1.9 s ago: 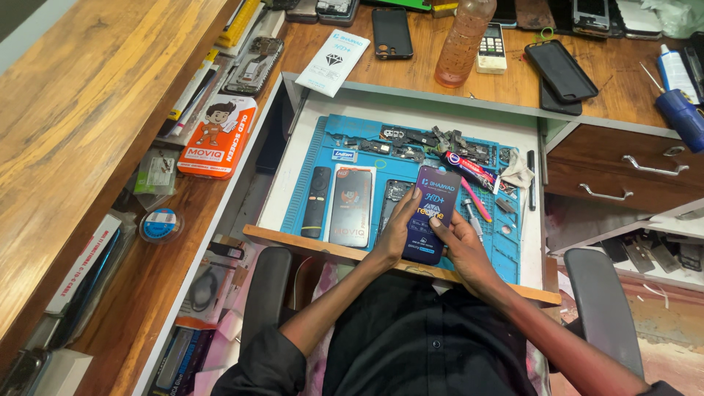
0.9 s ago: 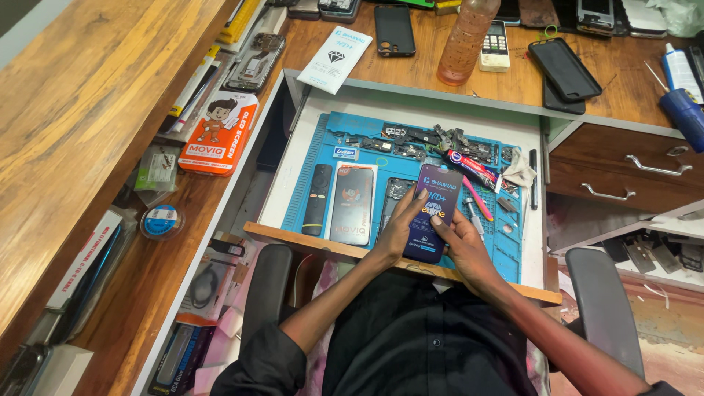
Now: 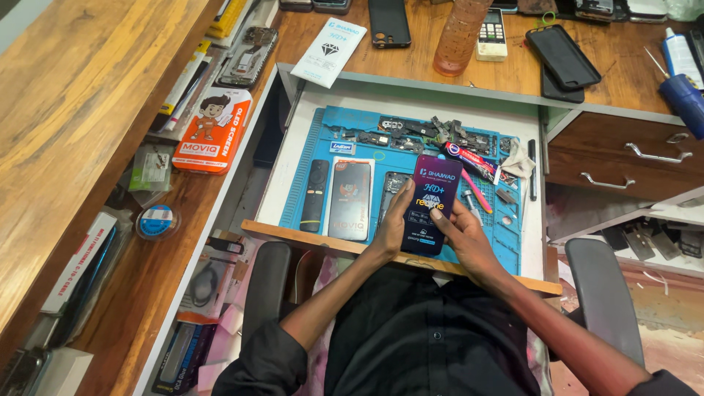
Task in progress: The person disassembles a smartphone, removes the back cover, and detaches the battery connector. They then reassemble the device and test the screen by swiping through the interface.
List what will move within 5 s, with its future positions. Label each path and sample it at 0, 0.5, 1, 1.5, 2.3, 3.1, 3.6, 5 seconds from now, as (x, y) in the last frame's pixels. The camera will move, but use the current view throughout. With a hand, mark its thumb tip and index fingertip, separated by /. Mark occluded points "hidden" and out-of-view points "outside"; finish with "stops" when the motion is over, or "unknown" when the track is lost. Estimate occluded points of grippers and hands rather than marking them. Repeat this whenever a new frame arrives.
smartphone with printed screen protector: (430, 206) (430, 207) (430, 207) (430, 207) (397, 288) (376, 322) (381, 311) (396, 272)
left hand: (404, 188)/(418, 179) (427, 193)/(436, 184) (432, 197)/(437, 185) (432, 197)/(438, 182) (423, 251)/(461, 265) (427, 258)/(463, 271) (429, 261)/(465, 274) (429, 248)/(464, 254)
right hand: (435, 212)/(427, 197) (434, 214)/(427, 197) (434, 215)/(427, 198) (433, 215)/(428, 198) (409, 283)/(388, 272) (388, 327)/(360, 316) (388, 309)/(365, 296) (409, 274)/(395, 251)

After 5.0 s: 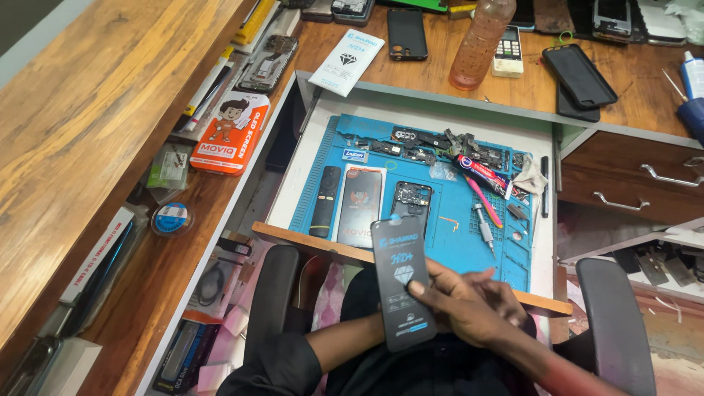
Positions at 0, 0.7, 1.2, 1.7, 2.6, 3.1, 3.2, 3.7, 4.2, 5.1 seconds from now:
smartphone with printed screen protector: (404, 283) (445, 217) (438, 213) (438, 215) (420, 229) (428, 226) (428, 227) (428, 227) (431, 229) (439, 218)
left hand: (438, 260)/(472, 268) (434, 201)/(444, 187) (419, 192)/(436, 182) (422, 192)/(435, 181) (427, 200)/(429, 201) (397, 175)/(442, 188) (398, 174)/(444, 188) (397, 174)/(446, 187) (401, 176)/(448, 188) (410, 188)/(452, 189)
right hand: (417, 285)/(403, 261) (484, 204)/(450, 207) (475, 218)/(456, 206) (455, 231)/(453, 208) (450, 236)/(437, 234) (438, 248)/(440, 211) (444, 233)/(439, 214) (437, 244)/(429, 225) (445, 230)/(429, 235) (463, 213)/(449, 223)

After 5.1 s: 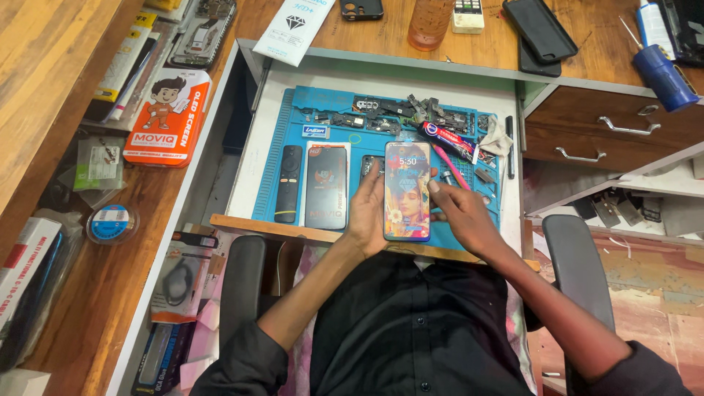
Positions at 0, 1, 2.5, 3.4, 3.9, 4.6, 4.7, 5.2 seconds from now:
smartphone with printed screen protector: (407, 191) (399, 179) stops
left hand: (374, 161)/(418, 159) (366, 156)/(411, 150) stops
right hand: (432, 184)/(419, 195) (424, 207)/(420, 174) (419, 224)/(410, 198) (424, 211)/(422, 172) (420, 218)/(417, 180) (415, 234)/(406, 212) (411, 242)/(400, 217) (400, 255)/(385, 228)

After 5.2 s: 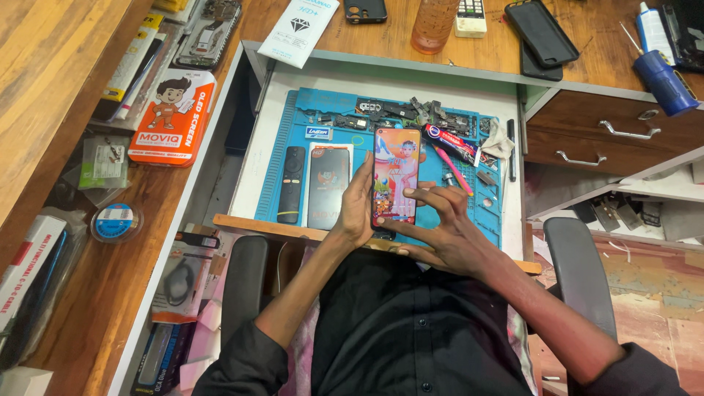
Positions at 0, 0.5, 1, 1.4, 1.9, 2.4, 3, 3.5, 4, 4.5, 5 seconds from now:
left hand: (364, 152)/(410, 147) (364, 152)/(411, 147) (367, 154)/(412, 149) (371, 156)/(414, 151) (370, 156)/(413, 151) (369, 156)/(414, 150) (368, 156)/(413, 151) (369, 156)/(414, 152) (369, 156)/(413, 152) (369, 156)/(414, 151) (373, 160)/(416, 160)
right hand: (400, 254)/(386, 228) (399, 256)/(385, 228) (398, 257)/(386, 228) (399, 256)/(390, 228) (405, 247)/(396, 217) (403, 255)/(395, 225) (402, 256)/(393, 229) (402, 254)/(389, 230) (401, 255)/(388, 230) (401, 256)/(388, 230) (405, 242)/(397, 215)

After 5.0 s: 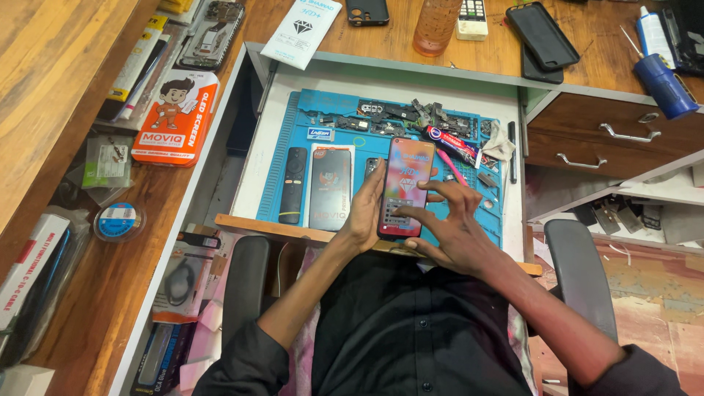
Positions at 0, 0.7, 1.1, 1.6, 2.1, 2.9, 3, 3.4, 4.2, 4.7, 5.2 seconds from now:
left hand: (376, 161)/(418, 161) (380, 166)/(415, 167) (380, 165)/(414, 166) (379, 163)/(414, 166) (380, 163)/(416, 166) (382, 164)/(417, 168) (383, 165)/(417, 170) (383, 165)/(425, 174) (372, 156)/(420, 161) (375, 157)/(419, 165) (366, 152)/(413, 152)
right hand: (407, 243)/(399, 216) (413, 234)/(407, 205) (414, 229)/(410, 198) (423, 219)/(421, 191) (415, 233)/(411, 201) (416, 231)/(408, 198) (421, 216)/(414, 185) (430, 205)/(430, 171) (420, 222)/(421, 194) (410, 238)/(405, 204) (413, 231)/(408, 197)

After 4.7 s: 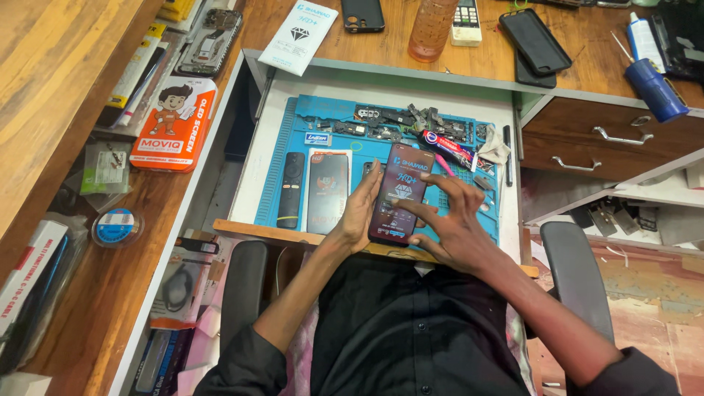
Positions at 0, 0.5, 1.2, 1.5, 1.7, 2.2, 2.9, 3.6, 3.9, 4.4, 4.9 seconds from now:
left hand: (371, 161)/(415, 168) (362, 157)/(409, 156) stops
right hand: (407, 241)/(401, 207) (410, 234)/(405, 200) (398, 260)/(387, 223) (400, 257)/(395, 223) (395, 261)/(386, 226) (394, 264)/(382, 228) (407, 238)/(400, 203) (405, 240)/(398, 204) (414, 237)/(407, 197) (397, 268)/(384, 234) (394, 268)/(381, 235)

